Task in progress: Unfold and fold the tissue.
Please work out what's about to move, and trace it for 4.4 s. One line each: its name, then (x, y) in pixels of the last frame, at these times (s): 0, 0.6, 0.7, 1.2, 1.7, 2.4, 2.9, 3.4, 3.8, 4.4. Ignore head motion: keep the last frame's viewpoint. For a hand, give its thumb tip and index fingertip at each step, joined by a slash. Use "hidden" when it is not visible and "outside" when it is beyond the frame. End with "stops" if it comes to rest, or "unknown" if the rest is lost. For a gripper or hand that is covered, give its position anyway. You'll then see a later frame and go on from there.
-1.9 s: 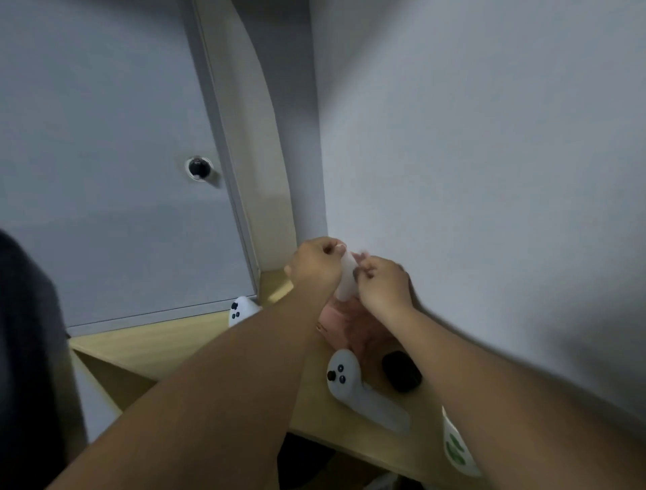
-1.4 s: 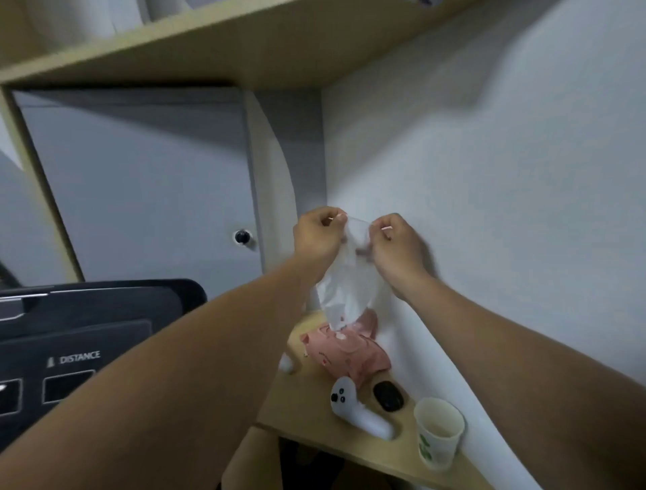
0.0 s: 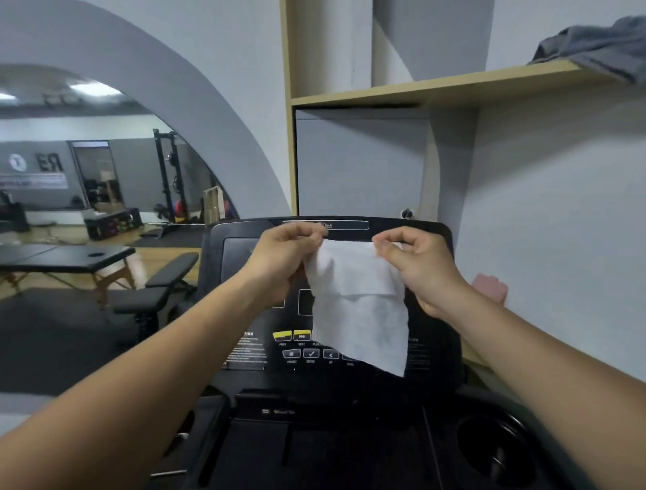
white tissue: (359, 301) (344, 317) (353, 309) (388, 297) (505, 275) (480, 295) (467, 297) (501, 276) (517, 262) (277, 260)
left hand: (324, 240)/(327, 233) (312, 246)/(305, 223) (308, 240)/(298, 221) (369, 270)/(365, 237) (476, 258)/(483, 248) (473, 300)/(474, 285) (458, 297)/(452, 280) (492, 273)/(487, 249) (492, 257)/(485, 219) (253, 233)/(249, 235)
right hand: (374, 241)/(374, 242) (352, 321)/(329, 274) (365, 323)/(338, 280) (428, 265)/(421, 260) (515, 239)/(515, 243) (478, 293)/(476, 294) (455, 298)/(460, 289) (505, 263)/(494, 281) (534, 242)/(540, 217) (291, 231)/(291, 232)

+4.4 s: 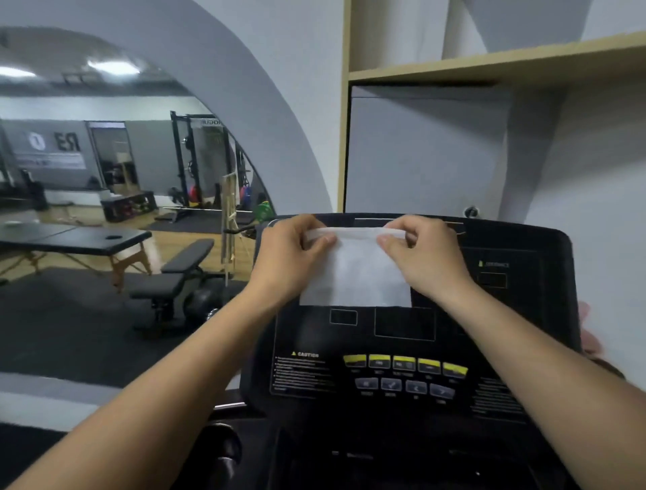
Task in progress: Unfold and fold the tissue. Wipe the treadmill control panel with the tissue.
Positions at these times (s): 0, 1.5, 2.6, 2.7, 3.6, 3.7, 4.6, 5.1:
white tissue: (356, 269) (295, 228) (312, 239) (303, 221) (344, 214) (350, 216) (402, 228) (427, 230)
left hand: (328, 233)/(322, 236) (290, 250)/(283, 217) (301, 261)/(299, 228) (298, 240)/(291, 207) (343, 238)/(339, 204) (351, 246)/(346, 212) (408, 263)/(398, 227) (433, 263)/(423, 225)
right hand: (375, 233)/(375, 234) (298, 256)/(301, 225) (317, 270)/(319, 237) (309, 250)/(310, 218) (350, 246)/(352, 211) (357, 255)/(358, 221) (411, 272)/(410, 238) (436, 274)/(435, 237)

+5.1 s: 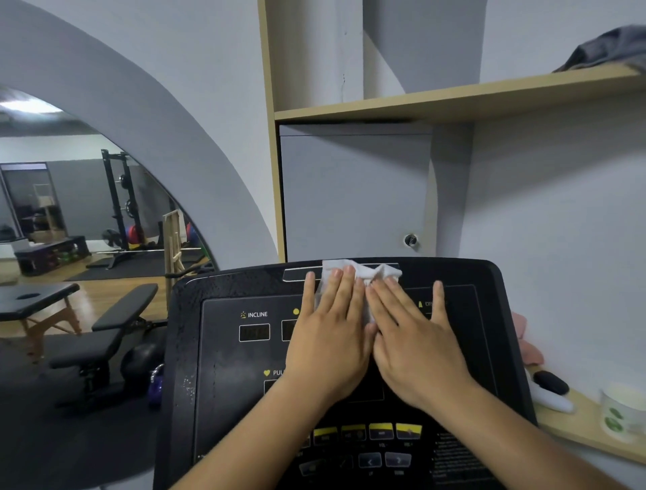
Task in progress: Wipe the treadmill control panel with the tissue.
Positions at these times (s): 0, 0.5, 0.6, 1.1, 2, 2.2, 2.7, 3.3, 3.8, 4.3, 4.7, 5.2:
white tissue: (362, 277) (395, 264) (407, 254) (438, 261) (440, 285) (414, 268) (328, 269) (223, 279) (197, 324) (209, 328) (217, 343) (196, 365)
left hand: (371, 314)/(358, 271) (407, 291)/(396, 249) (417, 280)/(406, 239) (447, 297)/(437, 255) (441, 319)/(430, 280) (416, 294)/(405, 256) (325, 301)/(314, 262) (218, 312)/(209, 273) (196, 361)/(189, 323) (201, 366)/(206, 340) (207, 321)/(205, 320) (184, 310)/(190, 301)
right hand: (376, 325)/(372, 282) (413, 302)/(405, 263) (421, 292)/(415, 251) (449, 307)/(446, 264) (447, 323)/(449, 280) (425, 299)/(426, 257) (332, 303)/(336, 258) (230, 311)/(231, 266) (211, 361)/(218, 317) (223, 366)/(225, 321) (250, 349)/(221, 319) (196, 360)/(203, 339)

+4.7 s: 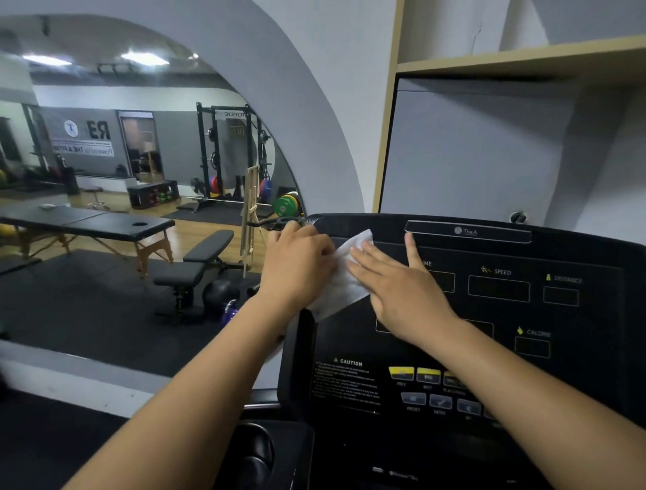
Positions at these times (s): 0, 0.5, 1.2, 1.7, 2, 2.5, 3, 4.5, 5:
white tissue: (341, 275) (339, 285) (350, 284) (333, 269) (317, 237) (316, 245) (311, 287) (366, 276) (378, 267)
left hand: (335, 255)/(332, 254) (334, 237)/(340, 231) (334, 278)/(352, 278) (323, 260)/(311, 263) (307, 236)/(306, 228) (303, 259)/(316, 234) (304, 297)/(306, 268) (377, 325)/(363, 285) (384, 303)/(382, 281)
right hand: (370, 286)/(346, 256) (339, 281)/(344, 265) (358, 260)/(356, 262) (343, 263)/(348, 254) (332, 235)/(326, 230) (327, 266)/(328, 233) (321, 310)/(320, 270) (390, 328)/(382, 287) (399, 322)/(395, 283)

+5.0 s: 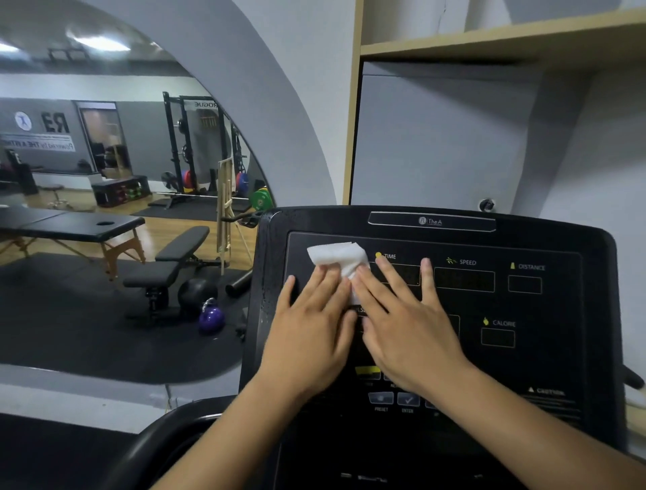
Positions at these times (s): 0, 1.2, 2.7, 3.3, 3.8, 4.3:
white tissue: (341, 263) (368, 272) (294, 262) (272, 254) (281, 227) (280, 229)
left hand: (346, 301)/(346, 278) (337, 262)/(360, 259) (271, 317)/(269, 273) (240, 334)/(251, 298) (244, 343)/(258, 299) (248, 347)/(260, 301)
right hand: (364, 320)/(360, 279) (389, 269)/(377, 263) (303, 310)/(294, 272) (277, 295)/(271, 257) (283, 271)/(281, 231) (276, 277)/(278, 235)

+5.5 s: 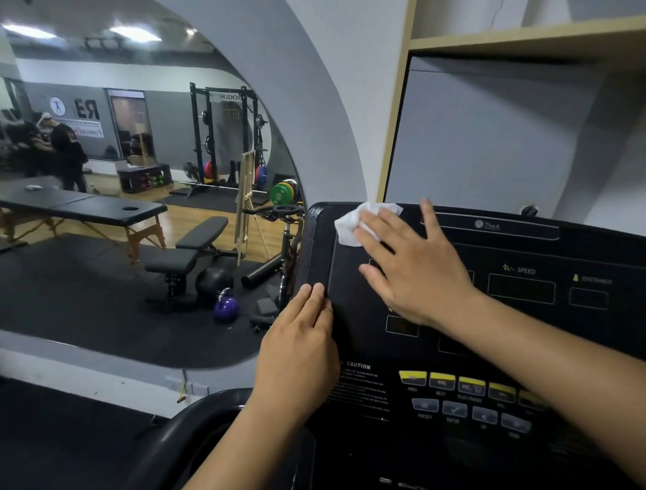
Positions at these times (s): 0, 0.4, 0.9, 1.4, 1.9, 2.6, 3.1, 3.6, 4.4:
white tissue: (364, 223) (373, 263) (397, 264) (319, 225) (319, 209) (365, 201) (485, 215) outside (541, 254)
left hand: (315, 340)/(320, 308) (314, 348)/(319, 311) (319, 348)/(316, 311) (341, 327)/(345, 313) (301, 288)/(310, 236) (353, 236)/(369, 189) (490, 251)/(513, 198) outside (540, 299)/(546, 244)
right hand: (364, 265)/(364, 227) (378, 305)/(378, 270) (388, 308)/(395, 273) (326, 261)/(312, 226) (329, 255)/(312, 217) (360, 257)/(350, 214) (491, 275)/(481, 227) outside (534, 318)/(517, 272)

